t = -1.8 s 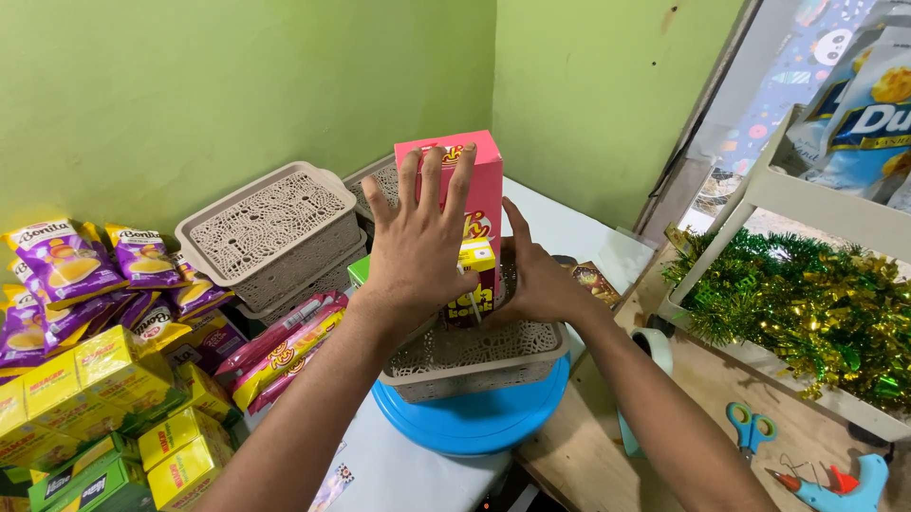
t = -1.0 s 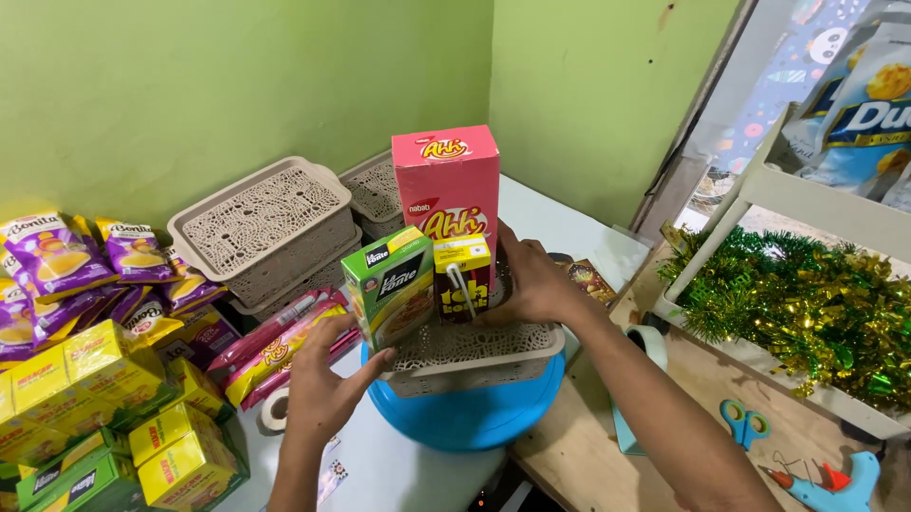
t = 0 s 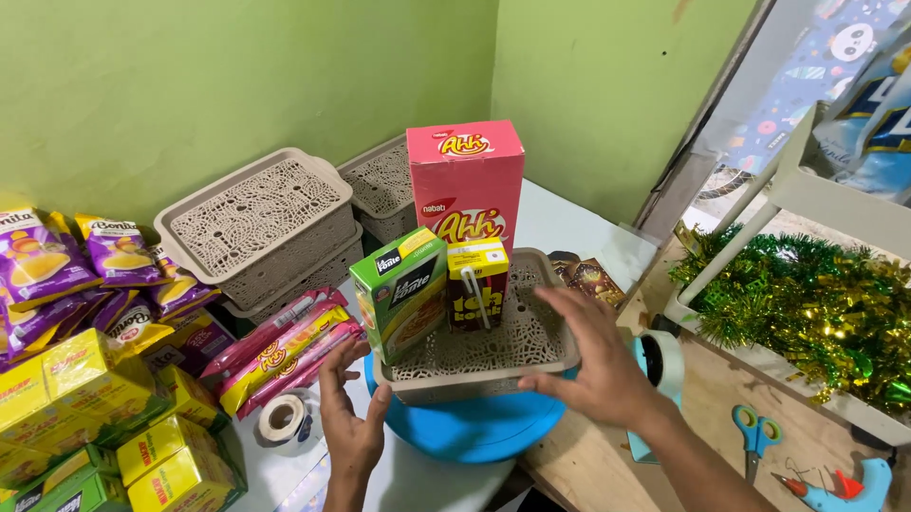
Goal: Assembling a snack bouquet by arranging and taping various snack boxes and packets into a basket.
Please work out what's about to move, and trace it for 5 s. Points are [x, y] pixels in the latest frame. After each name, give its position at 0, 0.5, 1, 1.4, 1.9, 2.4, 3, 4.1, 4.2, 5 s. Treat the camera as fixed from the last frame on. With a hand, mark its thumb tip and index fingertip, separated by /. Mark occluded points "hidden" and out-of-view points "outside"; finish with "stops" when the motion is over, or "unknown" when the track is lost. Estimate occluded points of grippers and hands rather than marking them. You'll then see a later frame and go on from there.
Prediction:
blue turntable: [467, 418] [473, 406] [457, 406] [459, 411] [481, 406] [453, 404] [471, 414] [462, 414] [464, 416] [468, 427]
tall pink Ahh box: [465, 196] [468, 193] [492, 197] [490, 199] [444, 192] [502, 202] [523, 227] [481, 198] [485, 193] [474, 199]
green La Fonte box: [403, 296] [400, 295] [399, 260] [400, 263] [420, 316] [405, 236] [446, 206] [398, 265] [403, 264] [394, 277]
left hand: [383, 384]/[351, 340] [383, 408]/[367, 362] [359, 392]/[356, 359] [361, 394]/[355, 363] [348, 406]/[349, 374] [351, 398]/[358, 371] [350, 397]/[356, 371] [355, 400]/[358, 374] stops
right hand: [522, 385]/[538, 292] [513, 462]/[508, 442] [512, 476]/[497, 466] [509, 491]/[506, 455] [550, 412]/[549, 366] [571, 429]/[561, 424] [561, 409]/[563, 417] [556, 400]/[565, 349] [560, 400]/[568, 355] [560, 398]/[559, 356]

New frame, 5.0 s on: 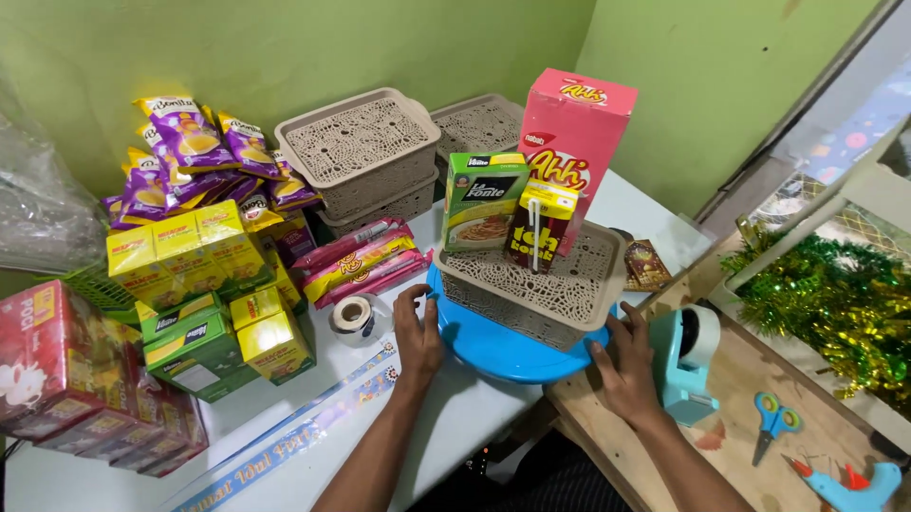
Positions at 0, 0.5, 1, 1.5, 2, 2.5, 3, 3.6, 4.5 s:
pair of purple and yellow Bonita packets: [185, 135] [185, 135] [175, 122] [138, 141] [132, 151] [186, 90] [583, 196] [628, 240] [608, 230]
left hand: [428, 302]/[429, 286] [446, 294]/[433, 282] [234, 141]/[128, 121] [161, 142]/[70, 116] [229, 154]/[183, 151] [191, 77]/[162, 90] [576, 260]/[539, 220] [598, 258]/[582, 218] [601, 289]/[590, 251]
right hand: [597, 343]/[602, 312] [599, 348]/[605, 311] [595, 344]/[603, 310] [594, 345]/[603, 310] [594, 347]/[603, 312] [593, 346]/[603, 311] [650, 319]/[653, 238] [650, 255]/[641, 249] [626, 250]/[637, 246]

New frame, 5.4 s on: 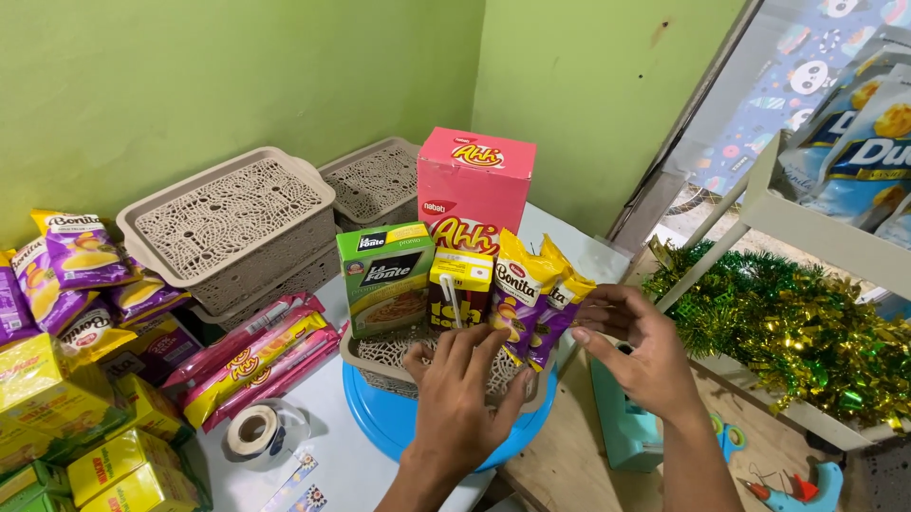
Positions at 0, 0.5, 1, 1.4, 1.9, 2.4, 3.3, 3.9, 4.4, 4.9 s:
blue turntable: [420, 415] [440, 425] [444, 425] stops
beige lidded lace basket: [420, 358] [445, 361] stops
teal tape dispenser: [626, 420] [626, 420] [626, 420] [626, 420] [626, 420] [626, 420] [626, 420] [626, 420] [702, 381] [695, 385]
left hand: [530, 371]/[506, 334] [290, 355]/[300, 362] [318, 353]/[322, 359] [330, 362]/[328, 360] [415, 378]/[419, 373] [659, 457]/[648, 432] [654, 431]/[635, 420] [679, 434]/[649, 419] [661, 451]/[638, 436] [648, 461]/[629, 447]
right hand: [578, 335]/[587, 297] [505, 460]/[509, 437] [528, 457]/[519, 404] [596, 376]/[602, 344] [727, 337]/[725, 326] [649, 424]/[658, 414] [654, 430]/[673, 414] [662, 427]/[674, 418] [671, 470]/[663, 430] [668, 471]/[669, 437]

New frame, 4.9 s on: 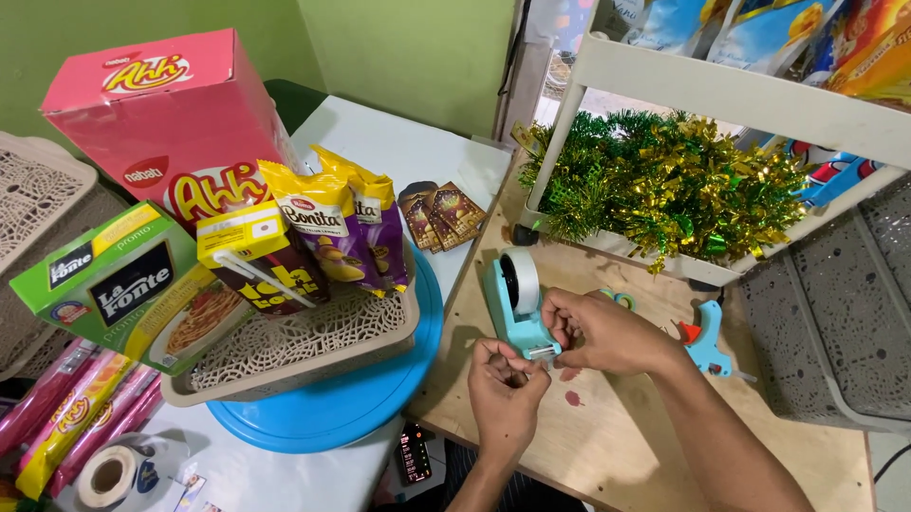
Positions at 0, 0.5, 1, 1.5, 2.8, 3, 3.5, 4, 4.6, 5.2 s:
teal tape dispenser: [518, 303] [517, 305] [513, 311] [506, 310] [500, 325] [451, 384] stops
left hand: [536, 364]/[515, 359] [541, 366]/[514, 365] [547, 360]/[520, 369] [541, 364]/[514, 361] [535, 415]/[508, 395] [501, 437]/[482, 390] [458, 439]/[446, 376] [390, 366]/[378, 335] [401, 334]/[397, 303] [408, 344]/[404, 320]
right hand: [557, 367]/[552, 335] [556, 369]/[557, 335] [556, 367]/[552, 339] [550, 368]/[548, 340] [534, 376]/[547, 347] [516, 404]/[497, 347] [462, 413]/[446, 344] [435, 300]/[441, 267] [407, 276]/[423, 247] [400, 277]/[411, 248]

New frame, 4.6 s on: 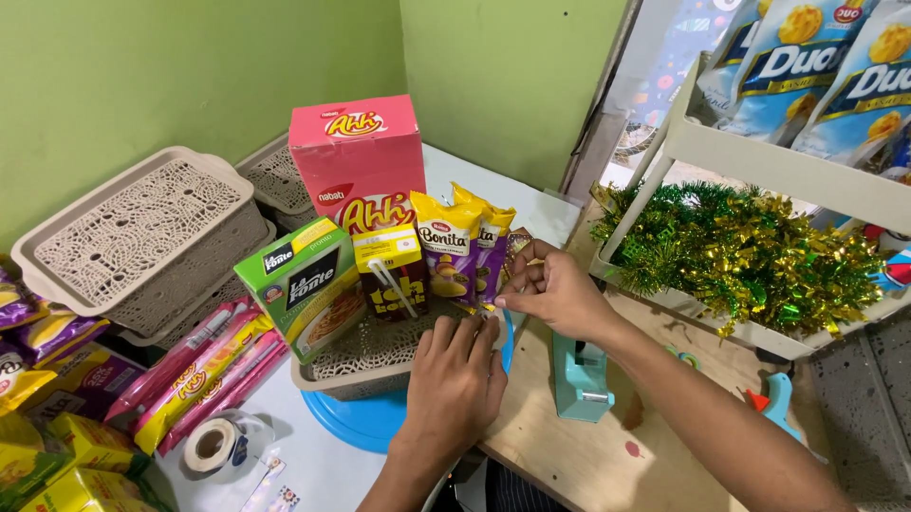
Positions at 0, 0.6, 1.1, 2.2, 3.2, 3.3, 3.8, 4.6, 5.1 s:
blue turntable: [382, 408] [382, 408] [382, 408] [382, 408] [372, 402] [373, 402] [355, 395] [432, 393] [435, 398]
beige lidded lace basket: [391, 346] [391, 346] [391, 346] [391, 346] [382, 342] [381, 341] [374, 334] [403, 362] [394, 362]
tall pink Ahh box: [360, 171] [360, 171] [360, 171] [360, 171] [371, 172] [373, 173] [399, 183] [415, 231] [408, 225]
green La Fonte box: [303, 289] [303, 289] [303, 289] [303, 289] [297, 273] [294, 271] [298, 238] [365, 168] [369, 147]
yellow and brown tea carton: [391, 274] [391, 274] [391, 274] [391, 274] [384, 278] [383, 279] [372, 281] [356, 241] [351, 240]
pair of purple and yellow Bonita packets: [463, 250] [466, 248] [467, 250] [472, 253] [467, 269] [462, 273] [439, 303] [327, 322] [314, 319]
left hand: [493, 350]/[495, 322] [496, 361]/[494, 339] [499, 364]/[494, 338] [482, 369]/[481, 353] [478, 406]/[483, 338] [471, 407]/[479, 345] [428, 442]/[440, 384] [346, 355]/[316, 325] [318, 371]/[226, 317]
right hand: [496, 302]/[512, 279] [490, 302]/[502, 278] [490, 304]/[490, 262] [497, 312]/[500, 274] [499, 337]/[505, 319] [497, 342]/[495, 335] [469, 387]/[459, 377] [594, 339]/[593, 326] [638, 371]/[635, 372]

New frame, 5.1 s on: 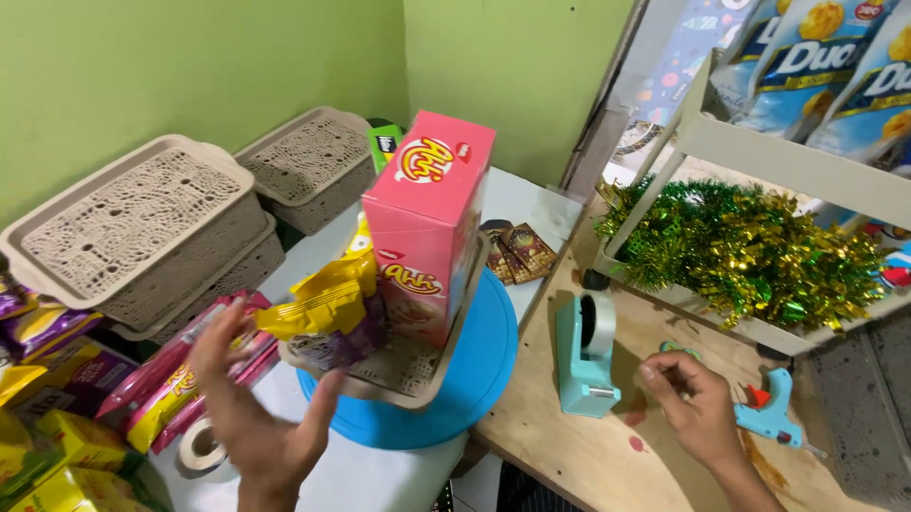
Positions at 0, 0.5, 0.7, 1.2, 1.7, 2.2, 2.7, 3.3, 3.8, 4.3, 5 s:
teal tape dispenser: [587, 354] [587, 354] [587, 354] [587, 354] [688, 352] [690, 348] [640, 330] [579, 315] [567, 279] [577, 256] [580, 243]
left hand: [329, 369]/[235, 314] [609, 402]/[586, 374] [603, 381]/[599, 390] [602, 381]/[599, 399] [603, 402]/[602, 409] [611, 403]/[604, 417] [607, 407]/[598, 416] stops
right hand: [647, 370]/[644, 371] [607, 380]/[600, 389] [617, 380]/[610, 385] [599, 413]/[603, 394] [605, 412]/[603, 391] stops

